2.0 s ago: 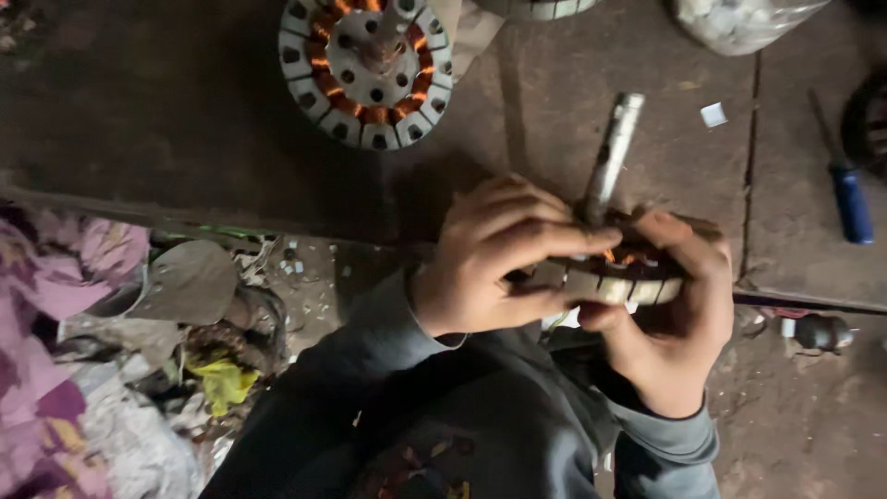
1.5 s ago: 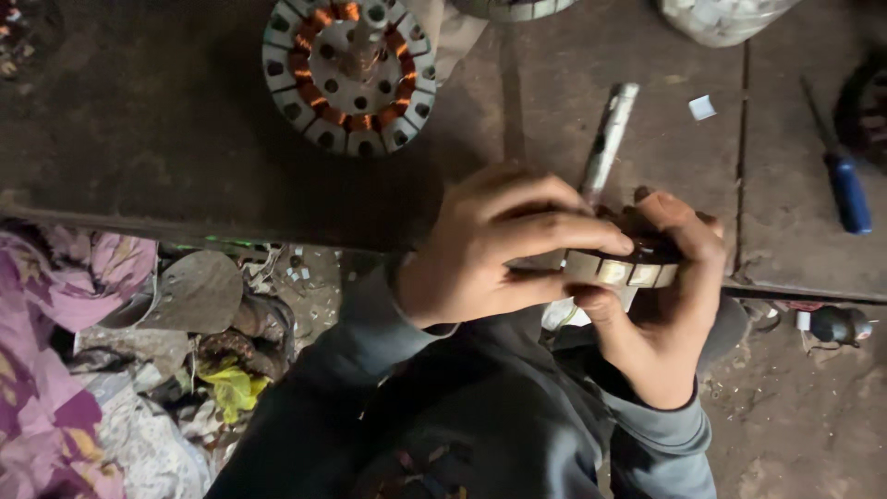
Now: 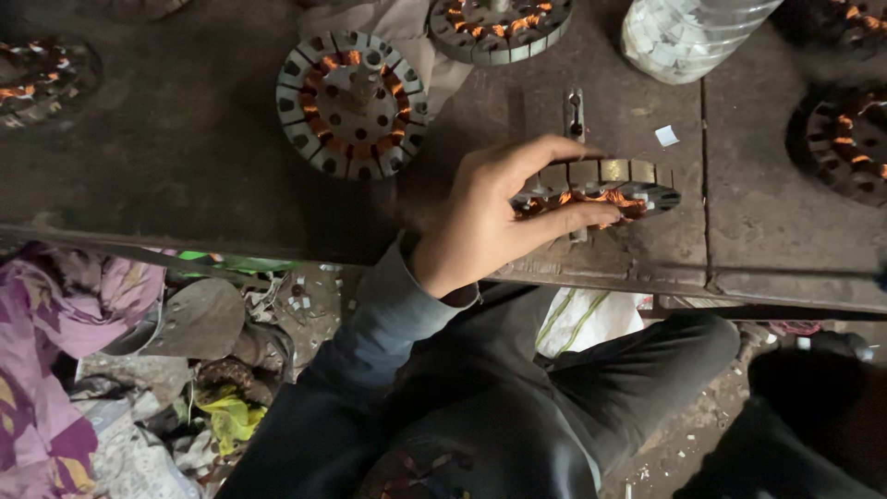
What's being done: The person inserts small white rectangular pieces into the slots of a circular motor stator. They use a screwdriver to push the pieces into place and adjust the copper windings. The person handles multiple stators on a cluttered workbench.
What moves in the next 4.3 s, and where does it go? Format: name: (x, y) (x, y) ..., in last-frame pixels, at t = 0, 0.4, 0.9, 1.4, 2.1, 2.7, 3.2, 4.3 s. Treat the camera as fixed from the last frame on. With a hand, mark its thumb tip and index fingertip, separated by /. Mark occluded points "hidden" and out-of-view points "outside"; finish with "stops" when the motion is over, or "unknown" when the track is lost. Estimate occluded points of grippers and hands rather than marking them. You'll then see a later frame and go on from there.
motor stator with copper windings and shaft: (596, 191) (600, 194) (596, 201) (593, 197) (589, 195) (519, 221) (583, 197) (575, 202)
blue-handled screwdriver: hidden (721, 151) (694, 156) (709, 191) (775, 187) (763, 158) (757, 142) (757, 164)
left hand: (599, 223)/(592, 160) (607, 220)/(602, 169) (600, 228)/(598, 163) (607, 225)/(594, 179) (599, 223)/(588, 176) (566, 224)/(552, 181) (582, 224)/(560, 179) (579, 235)/(558, 184)
right hand: (882, 242)/(857, 234) (862, 146)/(815, 155) (783, 88)/(745, 86) (779, 149)/(736, 164) (830, 182)/(786, 182) (577, 217)/(578, 163) (745, 210)/(733, 171) (668, 232)/(686, 239)

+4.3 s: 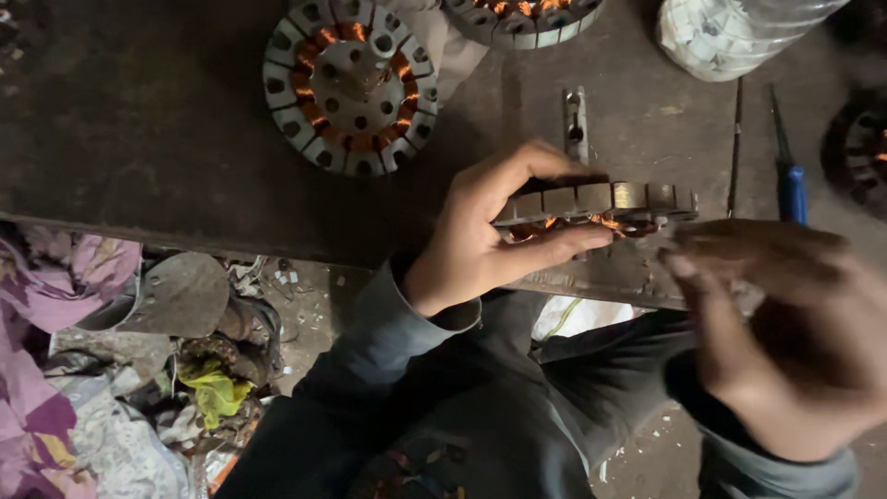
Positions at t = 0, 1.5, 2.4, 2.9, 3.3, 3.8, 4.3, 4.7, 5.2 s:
motor stator with copper windings and shaft: (596, 209) (599, 196) (600, 196) (608, 285) (626, 295) (643, 289) (650, 243) (640, 240) (645, 226)
blue-handled screwdriver: (789, 172) (789, 172) (789, 172) (789, 172) (789, 172) (789, 172) (807, 180) (736, 433) hidden
left hand: (597, 247)/(578, 187) (589, 240)/(585, 180) (578, 237)/(593, 175) (598, 317)/(596, 257) (612, 317)/(617, 265) (640, 315)/(649, 245) (647, 263)/(636, 191) (651, 263)/(644, 188) (645, 260)/(629, 183)
right hand: (703, 255)/(722, 265) (653, 237)/(636, 224) (649, 238)/(631, 220) (582, 321)/(653, 238) (608, 325)/(674, 256) (686, 318)/(756, 245) (818, 247)/(850, 242) (871, 304)/(862, 301) (474, 359)/(480, 319)

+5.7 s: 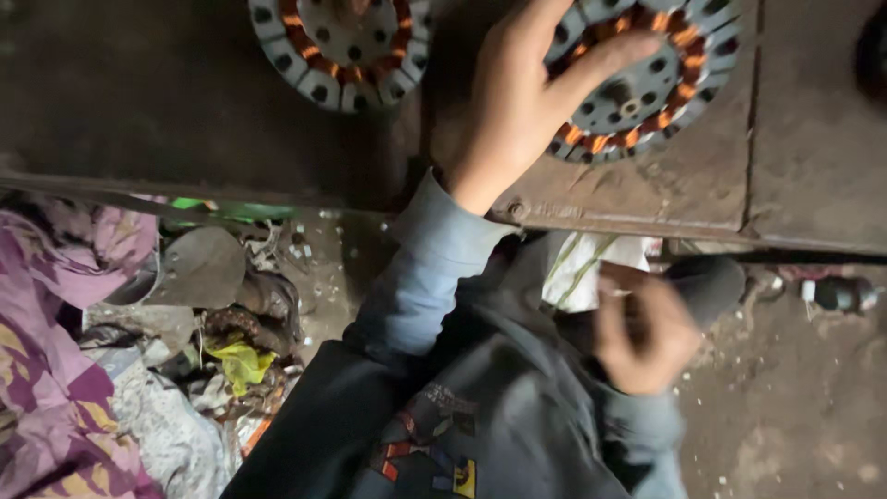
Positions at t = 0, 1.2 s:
motor stator with copper windings and shaft: (638, 72) (486, 282)
left hand: (643, 67)/outside (469, 292)/(422, 258)
right hand: (608, 284)/(612, 277) (655, 299)/(664, 285)

